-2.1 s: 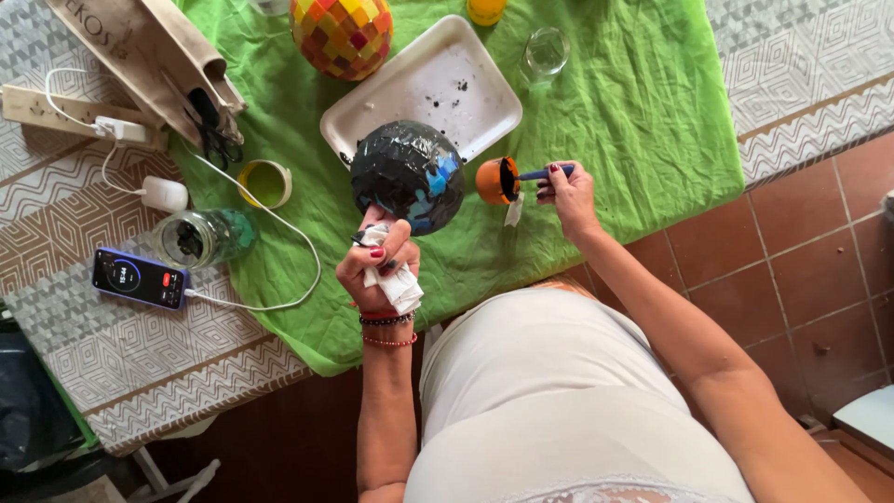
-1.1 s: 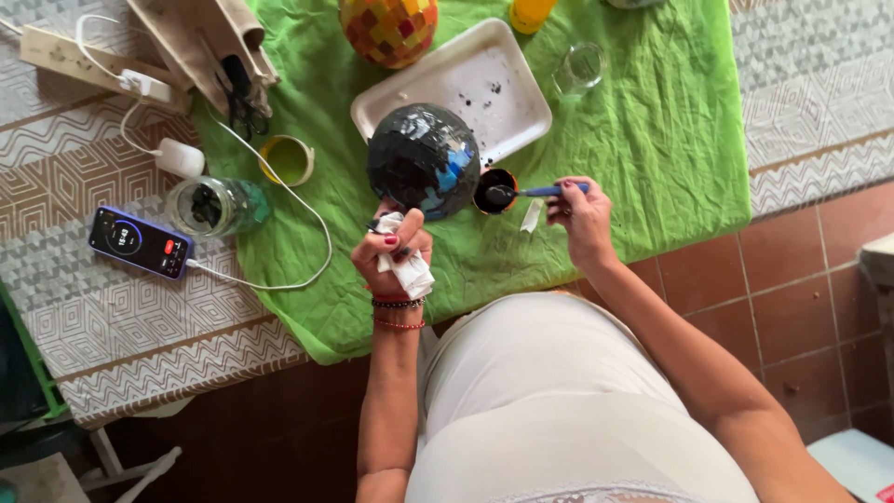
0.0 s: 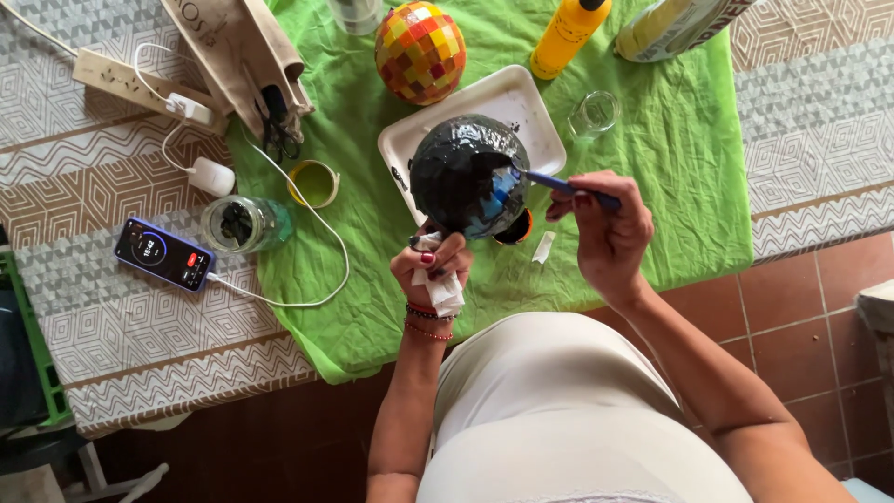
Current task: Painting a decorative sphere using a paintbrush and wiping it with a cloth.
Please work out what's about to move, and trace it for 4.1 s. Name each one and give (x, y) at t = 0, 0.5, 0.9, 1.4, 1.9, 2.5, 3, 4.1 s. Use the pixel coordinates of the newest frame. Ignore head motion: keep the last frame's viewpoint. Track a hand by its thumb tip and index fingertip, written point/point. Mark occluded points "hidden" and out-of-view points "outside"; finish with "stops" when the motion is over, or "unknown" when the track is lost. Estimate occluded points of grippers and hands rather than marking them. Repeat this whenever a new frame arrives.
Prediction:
black-coated mosaic sphere: (469, 176) (458, 166) (459, 166) (460, 170) (464, 171) (460, 170) (460, 172) (449, 169)
blue-handled spoon: (553, 183) (545, 168) (555, 163) (558, 172) (552, 173) (561, 158) (560, 158) (558, 167)
crumpled white tissue: (440, 284) (428, 275) (428, 277) (421, 280) (422, 282) (421, 283) (420, 285) (414, 279)
left hand: (434, 260)/(441, 210) (419, 252)/(424, 204) (418, 252)/(426, 198) (412, 254)/(415, 220) (413, 255)/(420, 215) (410, 256)/(414, 219) (410, 259)/(415, 216) (401, 256)/(403, 214)
right hand: (583, 191)/(574, 180) (581, 177)/(571, 168) (596, 175)/(586, 163) (596, 177)/(582, 168) (589, 175)/(573, 167) (607, 164)/(592, 156) (600, 167)/(587, 156) (604, 173)/(590, 166)

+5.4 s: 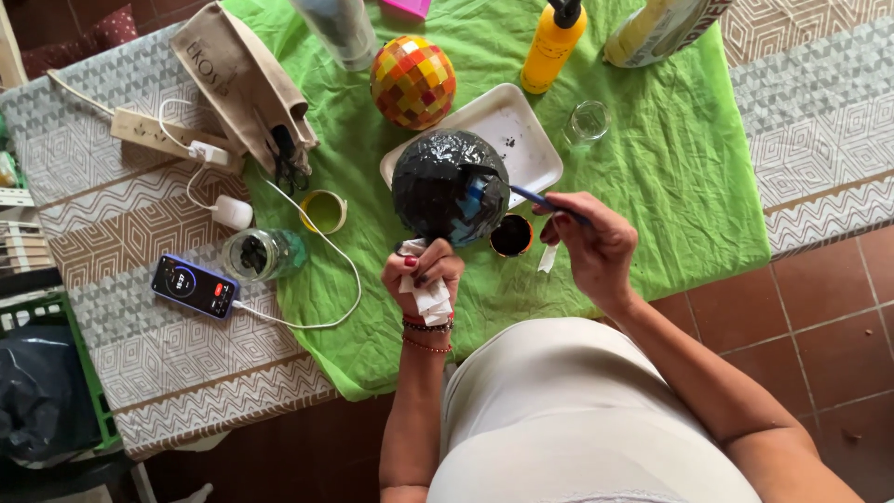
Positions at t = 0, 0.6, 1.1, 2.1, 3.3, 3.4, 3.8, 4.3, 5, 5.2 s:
blue-handled spoon: (528, 194) (522, 209) (527, 193) (518, 231) (531, 177) (532, 169) (532, 177) (538, 177) (526, 204) (520, 224)
right hand: (556, 214)/(547, 199) (539, 233)/(534, 215) (544, 220)/(540, 201) (536, 257)/(529, 243) (576, 173)/(561, 168) (575, 166)/(560, 162) (574, 178)/(558, 172) (581, 183)/(566, 175) (539, 226)/(536, 205) (530, 247)/(528, 226)

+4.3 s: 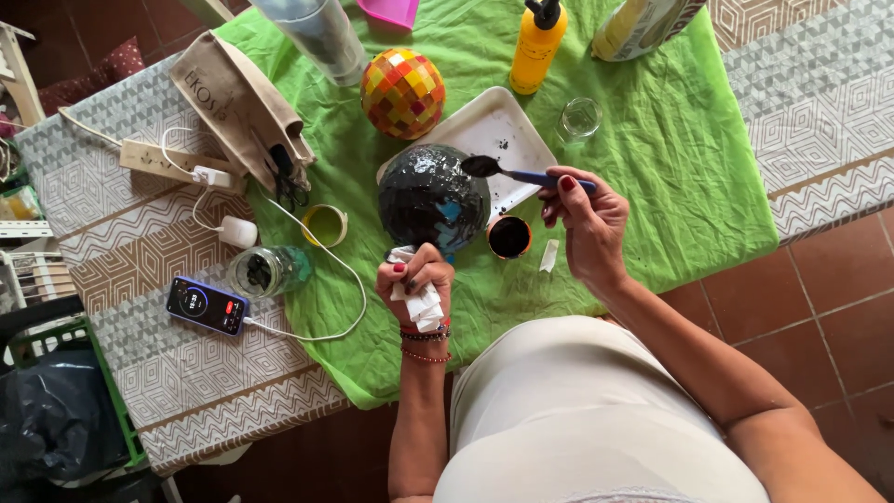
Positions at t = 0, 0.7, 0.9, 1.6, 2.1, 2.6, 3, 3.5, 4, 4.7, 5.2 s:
blue-handled spoon: (525, 176) (513, 204) (508, 225) (507, 231) (502, 212) (508, 217) (488, 225) (503, 221) (522, 180) (516, 199) (525, 207)
left hand: (406, 269)/(389, 276) (406, 269)/(389, 277) (407, 268)/(389, 278) (408, 268)/(393, 281) (413, 265)/(399, 276) (416, 266)/(401, 279) (411, 266)/(396, 279) (410, 271)/(395, 282) (414, 275)/(395, 276) (408, 274)/(396, 253) (410, 269)/(413, 222)
right hand: (569, 179)/(554, 172) (528, 225)/(523, 204) (521, 247)/(516, 226) (523, 254)/(514, 242) (516, 233)/(510, 221) (524, 236)/(513, 227) (512, 251)/(502, 248) (531, 230)/(518, 221) (560, 185)/(549, 176) (547, 212)/(534, 200) (564, 209)/(547, 203)

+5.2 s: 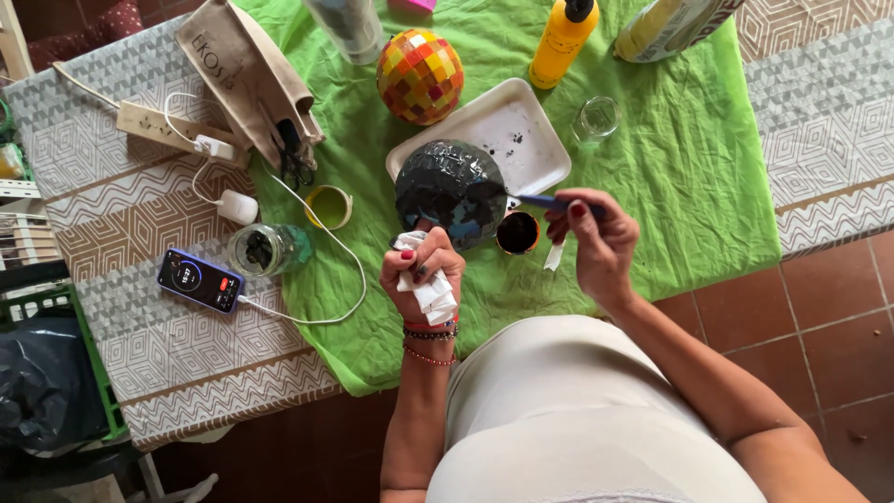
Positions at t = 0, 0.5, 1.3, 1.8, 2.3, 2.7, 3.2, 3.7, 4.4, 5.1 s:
black-coated mosaic sphere: (450, 193) (451, 193) (445, 194) (435, 194) (436, 206) (436, 206) (438, 199) (433, 204) (451, 203) (452, 203)
blue-handled spoon: (538, 200) (527, 205) (530, 199) (553, 215) (534, 222) (549, 222) (545, 224) (558, 220) (529, 200) (533, 213)
left hand: (416, 256)/(421, 207) (416, 256)/(404, 227) (414, 255)/(411, 212) (410, 252)/(401, 220) (411, 256)/(400, 229) (410, 255)/(398, 235) (410, 258)/(399, 234) (408, 256)/(395, 238) (422, 260)/(425, 213) (421, 257)/(427, 206)
right hand: (578, 204)/(560, 197) (565, 213)/(553, 203) (570, 205)/(557, 195) (587, 219)/(575, 215) (544, 234)/(534, 226) (561, 218)/(554, 217) (568, 216)/(557, 217) (591, 216)/(581, 214) (571, 202)/(557, 191) (570, 222)/(557, 213)

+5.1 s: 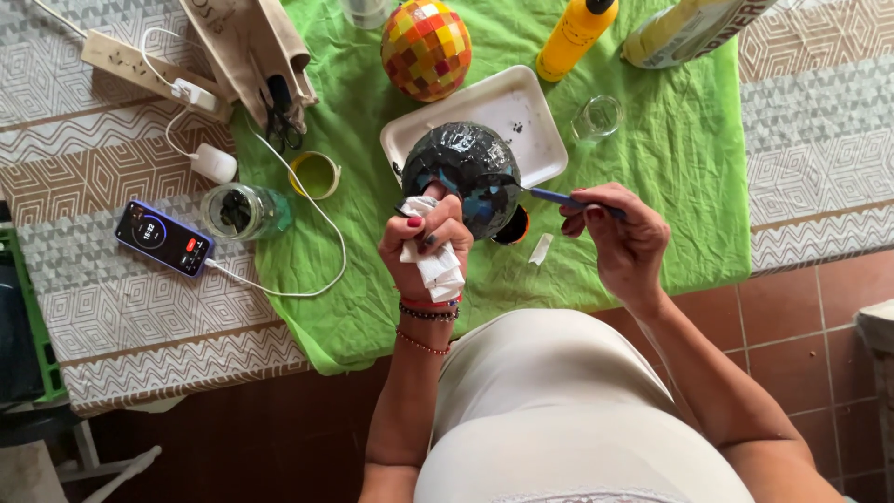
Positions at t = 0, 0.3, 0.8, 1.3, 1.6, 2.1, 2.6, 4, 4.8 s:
blue-handled spoon: (550, 196) (556, 195) (551, 205) (549, 208) (548, 211) (561, 207) (561, 203) (555, 179) (555, 178)
left hand: (423, 230)/(434, 179) (424, 230)/(437, 178) (424, 228)/(434, 179) (428, 227)/(436, 179) (427, 226)/(439, 175) (425, 225)/(427, 186) (421, 222)/(417, 192) (417, 221)/(408, 205) (419, 221)/(407, 210)
right hand: (588, 208)/(573, 198) (594, 209)/(579, 197) (582, 216)/(568, 206) (581, 219)/(568, 209) (573, 225)/(563, 214) (597, 219)/(580, 209) (596, 213)/(582, 204) (589, 175)/(580, 170) (592, 173)/(576, 169)

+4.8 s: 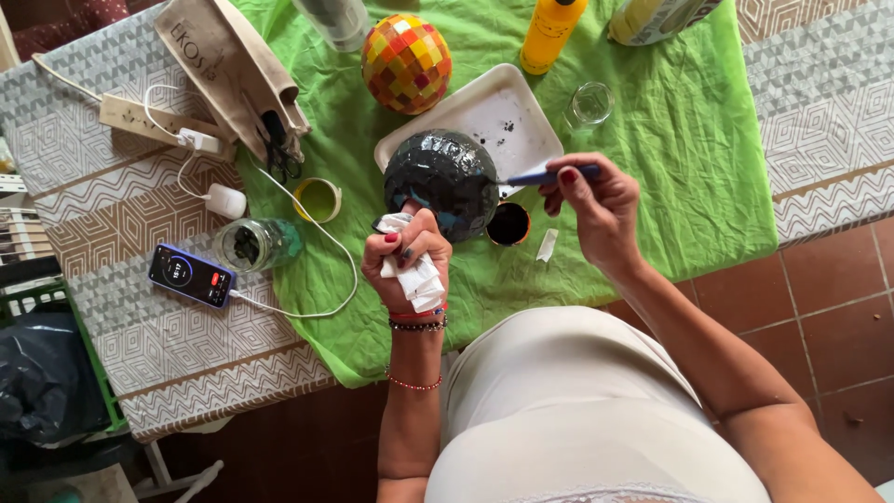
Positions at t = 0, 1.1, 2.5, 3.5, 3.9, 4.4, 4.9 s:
blue-handled spoon: (531, 179) (541, 178) (542, 144) (531, 154) (527, 186) (522, 174) (514, 212)
left hand: (399, 241)/(388, 231) (398, 249)/(398, 210) (395, 255)/(412, 200) (399, 252)/(410, 198) (392, 246)/(387, 209) (398, 243)/(387, 213) (400, 238)/(393, 207)
right hand: (567, 169)/(552, 167) (583, 157)/(565, 159) (593, 124)/(575, 129) (579, 147)/(562, 147) (554, 205)/(554, 186) (546, 200)/(544, 178) (537, 228)/(529, 212)

